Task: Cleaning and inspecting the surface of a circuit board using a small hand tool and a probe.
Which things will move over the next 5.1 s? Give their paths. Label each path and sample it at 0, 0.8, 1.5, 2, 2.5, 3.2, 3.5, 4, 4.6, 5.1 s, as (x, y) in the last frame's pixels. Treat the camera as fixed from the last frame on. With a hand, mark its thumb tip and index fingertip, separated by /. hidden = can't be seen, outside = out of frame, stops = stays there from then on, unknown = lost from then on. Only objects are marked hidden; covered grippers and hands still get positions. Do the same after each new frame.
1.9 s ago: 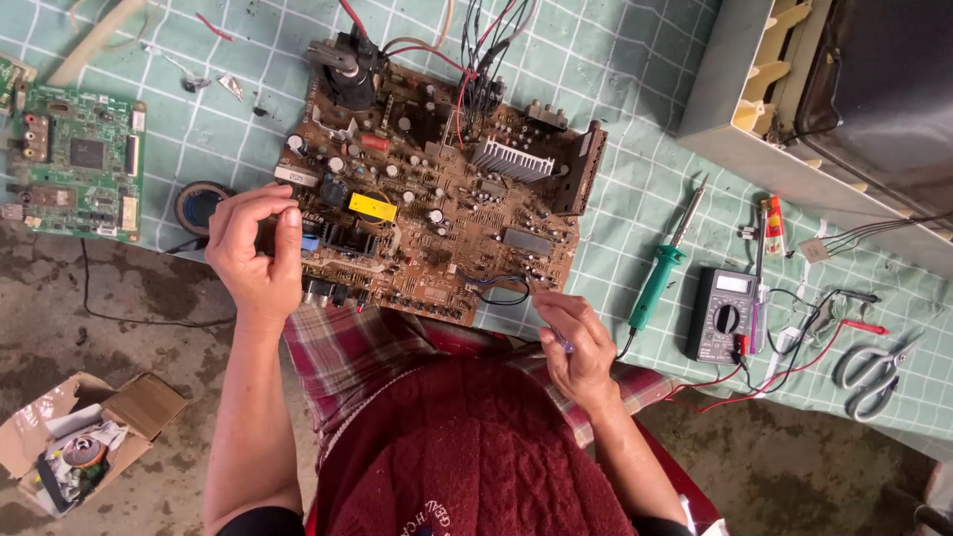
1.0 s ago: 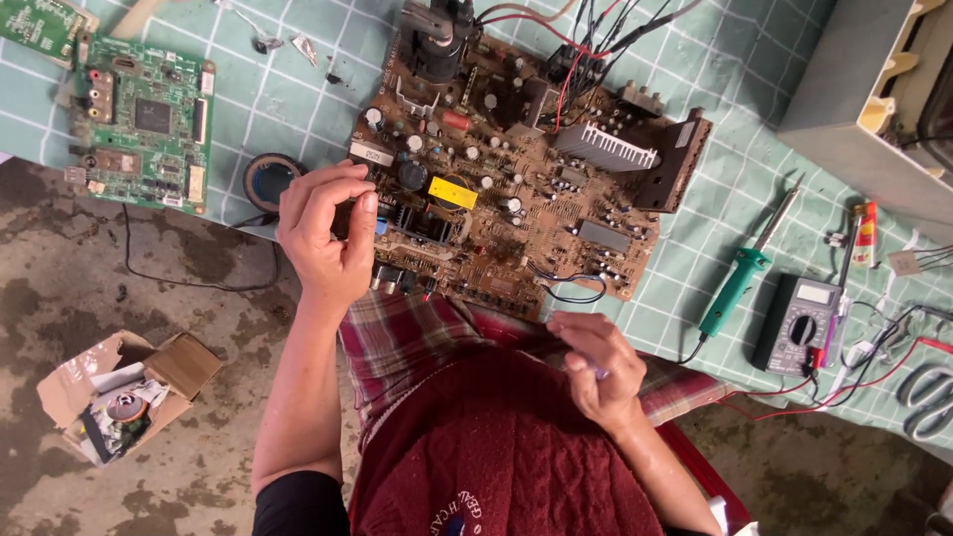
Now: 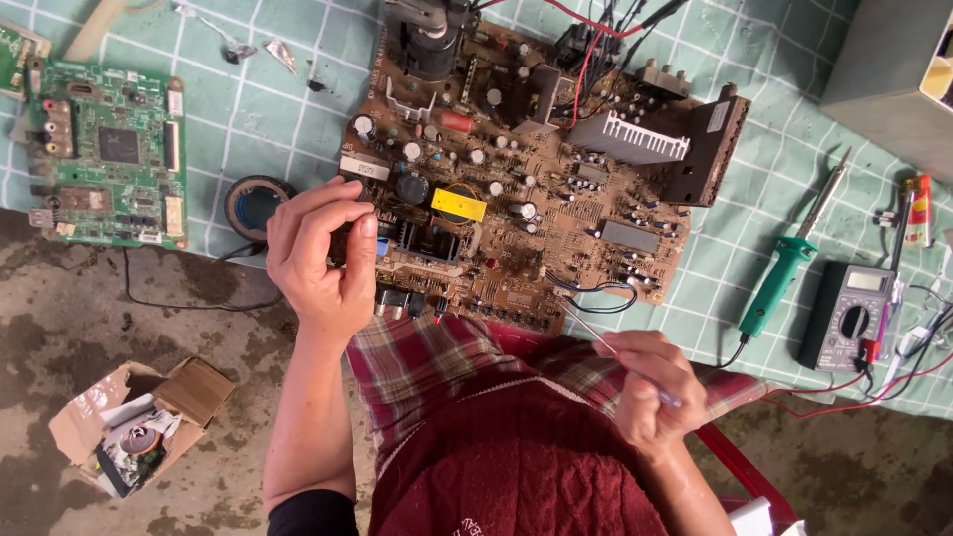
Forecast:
small screwdriver with translucent purple handle: (622, 359) (552, 350) (539, 347) (551, 339) (514, 342) (528, 339) (517, 345) (523, 353) (529, 355) (502, 354)
right hand: (642, 373)/(628, 362) (545, 368)/(539, 339) (534, 369)/(531, 344) (555, 356)/(549, 335) (516, 366)/(509, 338) (532, 351)/(527, 343) (524, 362)/(517, 346) (535, 370)/(526, 354) (540, 369)/(534, 351) (507, 371)/(500, 353)

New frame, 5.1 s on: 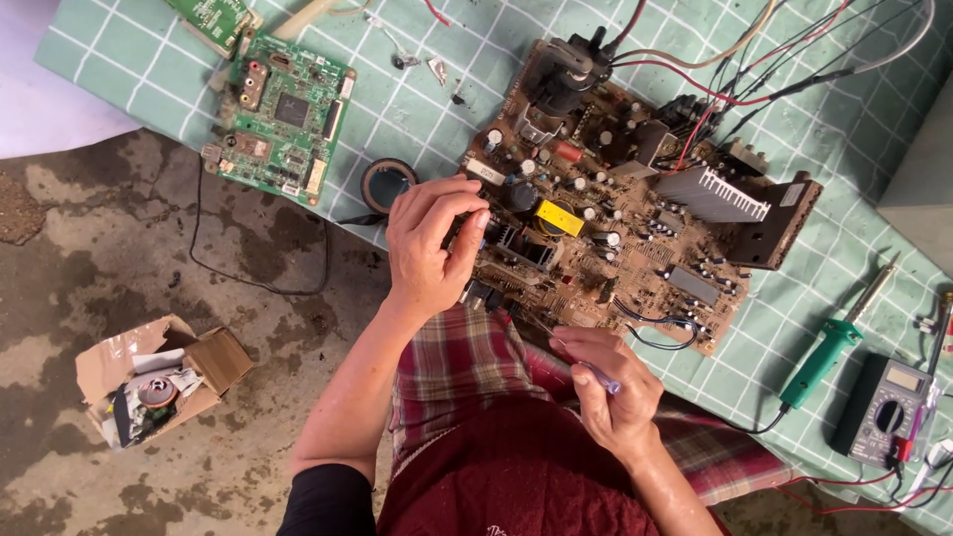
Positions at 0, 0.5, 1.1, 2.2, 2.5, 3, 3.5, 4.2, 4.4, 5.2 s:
small screwdriver with translucent purple handle: (575, 354) (562, 334) (552, 342) (579, 346) (564, 342) (596, 373) (579, 389) (621, 372) (613, 367) (634, 349)
right hand: (578, 370)/(572, 354) (546, 342)/(571, 303) (522, 345)/(542, 328) (554, 348)/(562, 331) (539, 338)/(561, 328) (584, 380)/(601, 363) (567, 423)/(579, 401) (637, 392)/(638, 376) (625, 382)/(623, 371) (663, 362)/(648, 354)

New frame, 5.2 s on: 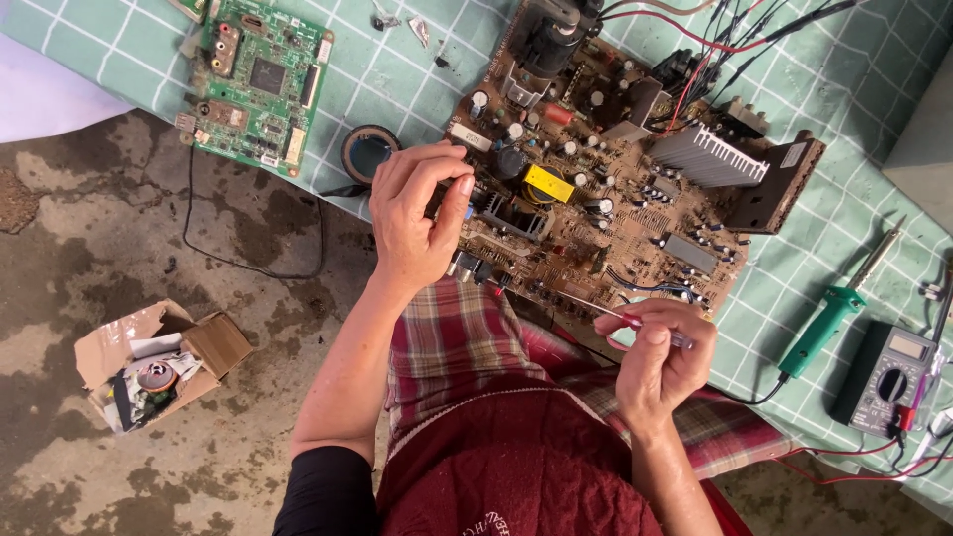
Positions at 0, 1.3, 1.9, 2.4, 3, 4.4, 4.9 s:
small screwdriver with translucent purple handle: (625, 317) (554, 360) (566, 367) (582, 364) (586, 365) (606, 359) (589, 370)
right hand: (654, 329)/(640, 322) (538, 402)/(555, 390) (553, 410)/(567, 396) (573, 404)/(584, 385) (584, 404)/(591, 383) (594, 374)/(606, 362) (590, 401)/(598, 389)

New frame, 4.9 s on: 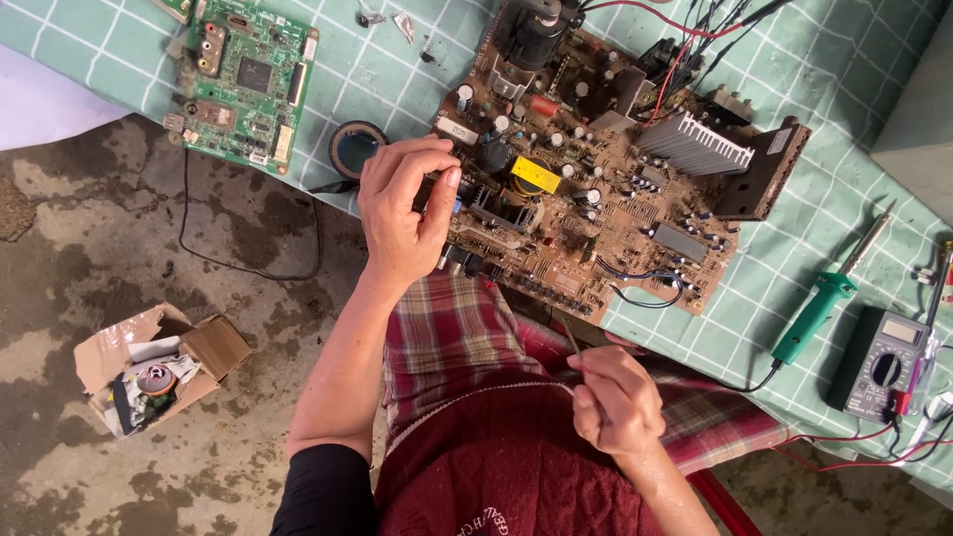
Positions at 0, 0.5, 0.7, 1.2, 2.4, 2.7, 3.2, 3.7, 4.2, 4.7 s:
small screwdriver with translucent purple handle: (581, 360) (604, 359) (601, 363) (598, 356) (597, 370) (594, 365) (641, 364) (627, 372) (611, 395) (572, 402)
left hand: (453, 169)/(456, 164) (454, 168)/(455, 165) (454, 168)/(455, 165) (454, 166)/(456, 164) (452, 170)/(454, 164) (453, 168)/(454, 166) (453, 169)/(453, 165) (453, 169)/(455, 164) (590, 406)/(604, 371) (583, 392)/(602, 364)
right hand: (582, 391)/(590, 379) (601, 381)/(595, 363) (609, 395)/(612, 379) (597, 379)/(603, 371) (600, 401)/(605, 391) (588, 392)/(598, 384) (669, 386)/(647, 381) (629, 398)/(619, 376) (611, 423)/(616, 393) (563, 434)/(578, 394)

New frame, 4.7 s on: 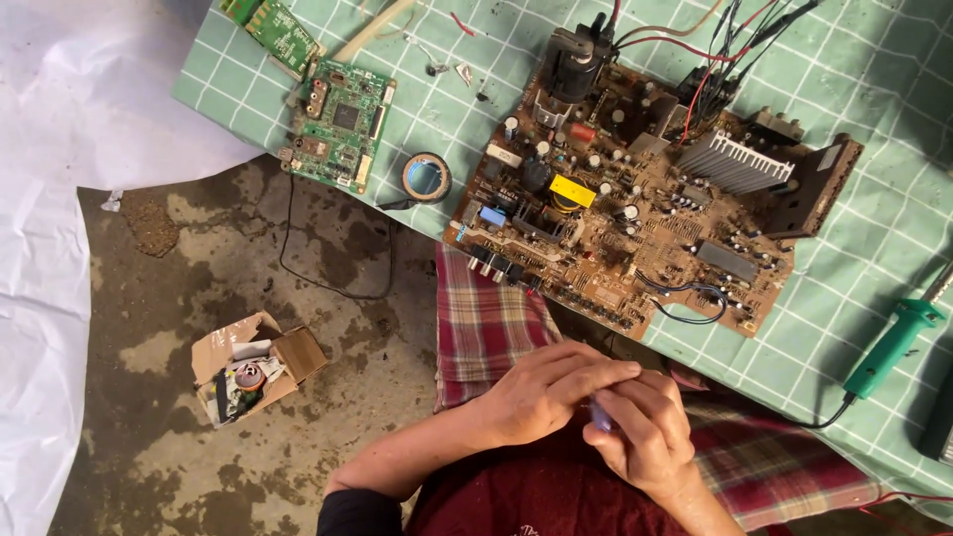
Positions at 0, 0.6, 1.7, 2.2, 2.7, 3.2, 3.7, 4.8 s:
small screwdriver with translucent purple handle: (600, 402) (411, 288) (467, 206) (473, 208) (471, 191) (464, 197) (457, 208) (459, 213)
left hand: (613, 394)/(628, 364) (415, 286)/(430, 275) (477, 213)/(470, 170) (481, 219)/(491, 188) (479, 199)/(483, 178) (477, 202)/(480, 202) (465, 212)/(471, 207) (475, 222)/(478, 203)
right hand: (591, 434)/(607, 396) (792, 369)/(778, 359) (779, 357)/(776, 352) (776, 355)/(766, 351) (774, 359)/(763, 354) (772, 384)/(751, 377) (772, 388)/(745, 388) (770, 357)/(757, 353)

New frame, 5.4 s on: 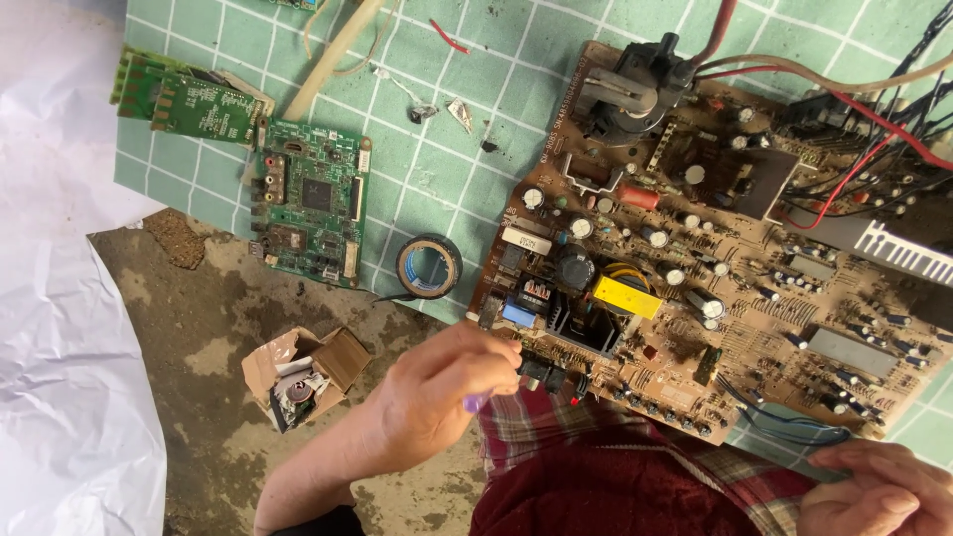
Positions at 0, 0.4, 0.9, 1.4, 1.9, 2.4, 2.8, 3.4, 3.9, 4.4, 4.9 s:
small screwdriver with translucent purple handle: (491, 386) (489, 403) (480, 391) (502, 394) (605, 431) (591, 407) (591, 411) (589, 402) (577, 422) (579, 409) (573, 406)
left hand: (499, 370)/(507, 379) (475, 382)/(507, 400) (492, 382)/(501, 390) (527, 395)/(524, 378) (573, 417)/(562, 379) (447, 338)/(455, 325) (452, 358)/(463, 333) (462, 340)/(469, 321) (458, 344)/(469, 322) stops
right hand: (903, 489)/(883, 457) (901, 487)/(883, 458) (897, 489)/(878, 458) (848, 523)/(826, 478) (636, 441)/(641, 420) (594, 426)/(600, 401) (591, 433)/(597, 409) (593, 416)/(600, 400) (573, 441)/(579, 424) (587, 438)/(593, 415) (573, 439)/(581, 421)

